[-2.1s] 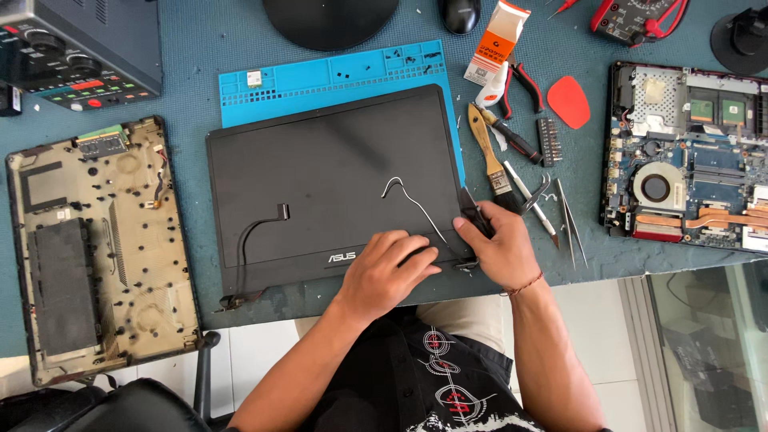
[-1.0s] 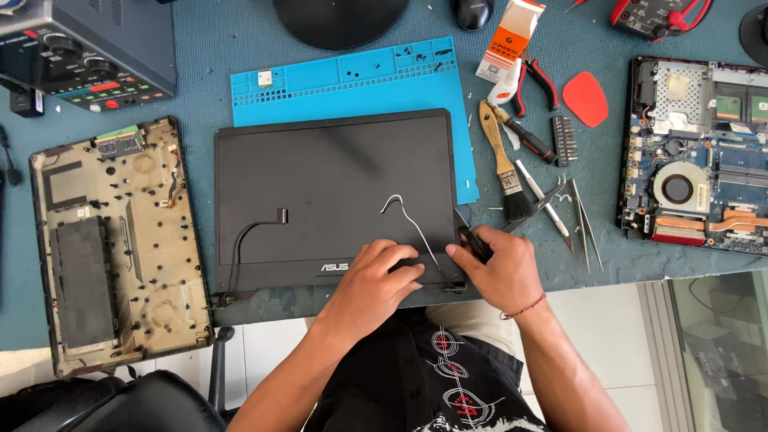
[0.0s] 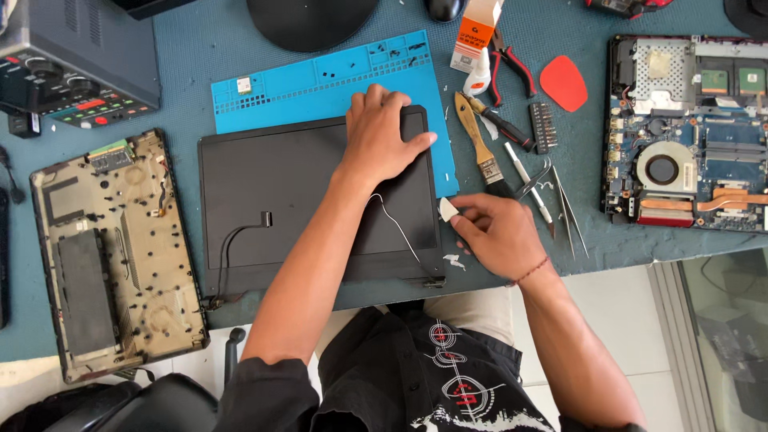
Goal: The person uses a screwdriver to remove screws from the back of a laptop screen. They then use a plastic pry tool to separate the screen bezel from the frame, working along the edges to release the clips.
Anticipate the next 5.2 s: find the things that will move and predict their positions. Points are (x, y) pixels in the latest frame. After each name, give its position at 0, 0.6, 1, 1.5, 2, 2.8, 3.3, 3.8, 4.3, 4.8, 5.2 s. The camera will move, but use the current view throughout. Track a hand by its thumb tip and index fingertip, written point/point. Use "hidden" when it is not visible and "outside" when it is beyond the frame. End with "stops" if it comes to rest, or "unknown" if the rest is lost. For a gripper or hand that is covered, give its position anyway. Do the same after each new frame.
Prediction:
small white plastic pry pick: (448, 210) (444, 204) (444, 204) (441, 205) (437, 187) (436, 160) (434, 146) (433, 129) (438, 150) (445, 146) (441, 139)
left hand: (427, 142)/(406, 108) (430, 153)/(409, 114) (435, 158)/(410, 105) (442, 155)/(410, 103) (435, 169)/(410, 104) (418, 178)/(413, 113) (419, 178)/(412, 113) (420, 180)/(410, 114) (419, 180)/(410, 114) (437, 184)/(420, 122) (435, 183)/(420, 123)
right hand: (457, 222)/(452, 205) (457, 213)/(446, 198) (456, 212)/(449, 199) (449, 209)/(443, 201) (442, 192)/(441, 186) (441, 166)/(441, 164) (439, 150)/(437, 146) (436, 132)/(434, 126) (446, 154)/(439, 145) (450, 153)/(446, 142) (446, 142)/(441, 136)

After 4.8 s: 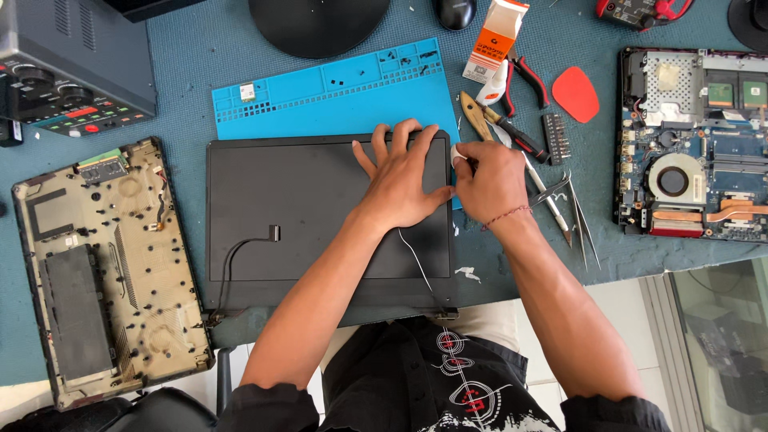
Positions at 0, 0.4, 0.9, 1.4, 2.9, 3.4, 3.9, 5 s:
small white plastic pry pick: (456, 154) (452, 146) (452, 146) (459, 154) (467, 149) (476, 151) hidden (432, 145)
left hand: (451, 193)/(434, 131) (449, 193)/(434, 131) (452, 191)/(431, 128) (457, 176)/(440, 136) (468, 183)/(452, 143) (444, 167)/(451, 152) (414, 170)/(413, 152) (415, 157)/(415, 151)
right hand: (461, 161)/(456, 149) (457, 150)/(452, 143) (462, 144)/(452, 137) (470, 154)/(459, 143) (469, 147)/(465, 142) (482, 158)/(473, 139) (440, 134)/(442, 131) (432, 140)/(432, 141)

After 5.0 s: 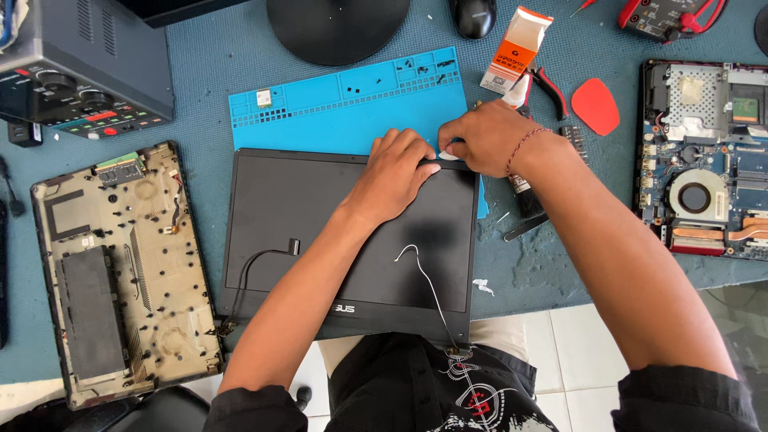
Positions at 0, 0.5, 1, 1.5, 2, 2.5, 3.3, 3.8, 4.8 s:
small white plastic pry pick: (448, 155) (443, 155) (443, 154) (437, 155) (435, 156) (432, 157) (430, 154) stops
left hand: (431, 167)/(430, 161) (431, 169)/(430, 161) (421, 166)/(423, 162) (423, 166)/(420, 160) (428, 168)/(415, 163) (429, 168)/(415, 165) (421, 162)/(412, 176) (414, 168)/(409, 158) (414, 165)/(405, 162)
right hand: (448, 149)/(448, 150) (445, 149)/(448, 148) (444, 151)/(450, 150) (437, 150)/(445, 150) (432, 153)/(440, 152) (431, 152)/(436, 147) (425, 154)/(434, 147) (433, 152)/(436, 145) (423, 146)/(422, 146)

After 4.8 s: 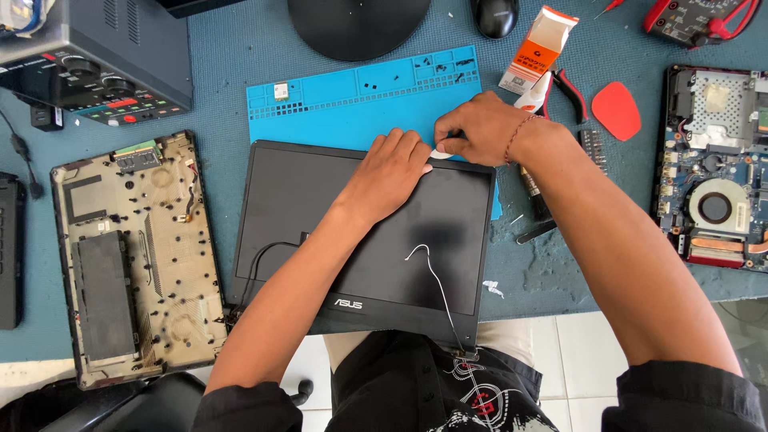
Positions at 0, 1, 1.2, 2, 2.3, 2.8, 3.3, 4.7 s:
small white plastic pry pick: (439, 154) (441, 157) (443, 158) (446, 139) hidden hidden hidden hidden
black-handled utility knife: hidden (494, 100) (499, 95) (507, 168) (511, 196) (498, 214) (483, 218) (468, 204)
left hand: (428, 164)/(419, 161) (423, 156)/(418, 168) (423, 157)/(418, 168) (429, 165)/(421, 169) (470, 202)/(466, 168) (481, 173)/(490, 164) (406, 313)/(394, 281) (323, 323)/(306, 302)
right hand: (437, 146)/(436, 146) (438, 154)/(459, 154) (441, 155)/(460, 157) (451, 139)/(464, 145) (491, 210)/(503, 194) (483, 224)/(495, 224) (484, 228)/(504, 227) (445, 211)/(460, 214)

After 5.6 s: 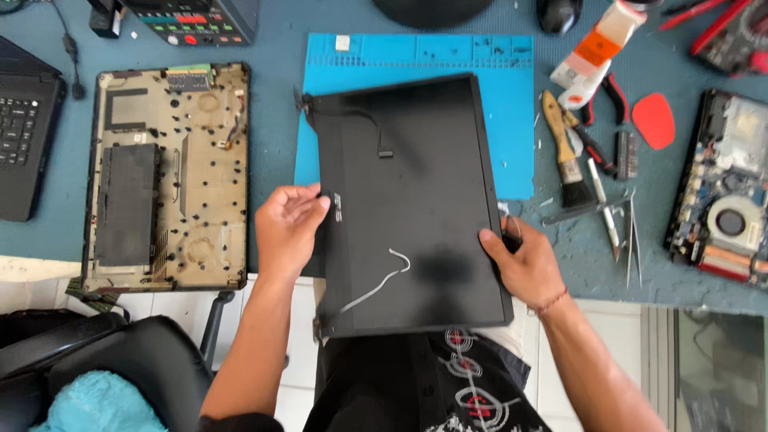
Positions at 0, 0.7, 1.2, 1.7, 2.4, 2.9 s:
black ASUS laptop screen assembly: (408, 204) (398, 192) (399, 190) (404, 191) stops
small white plastic pry pick: hidden hidden hidden (517, 251) (495, 304) (498, 306)
black-handled utility knife: (510, 235) (489, 220) (502, 220) (534, 270) hidden hidden
left hand: (327, 200)/(312, 194) (334, 194)/(319, 192) (472, 326)/(460, 285) (467, 317)/(474, 294) (445, 316)/(447, 307) (465, 303)/(462, 302)
right hand: (487, 234)/(496, 238) (473, 223)/(496, 238) (473, 225)/(491, 238) (514, 270)/(511, 246) (499, 310)/(493, 295) (505, 313)/(502, 298)

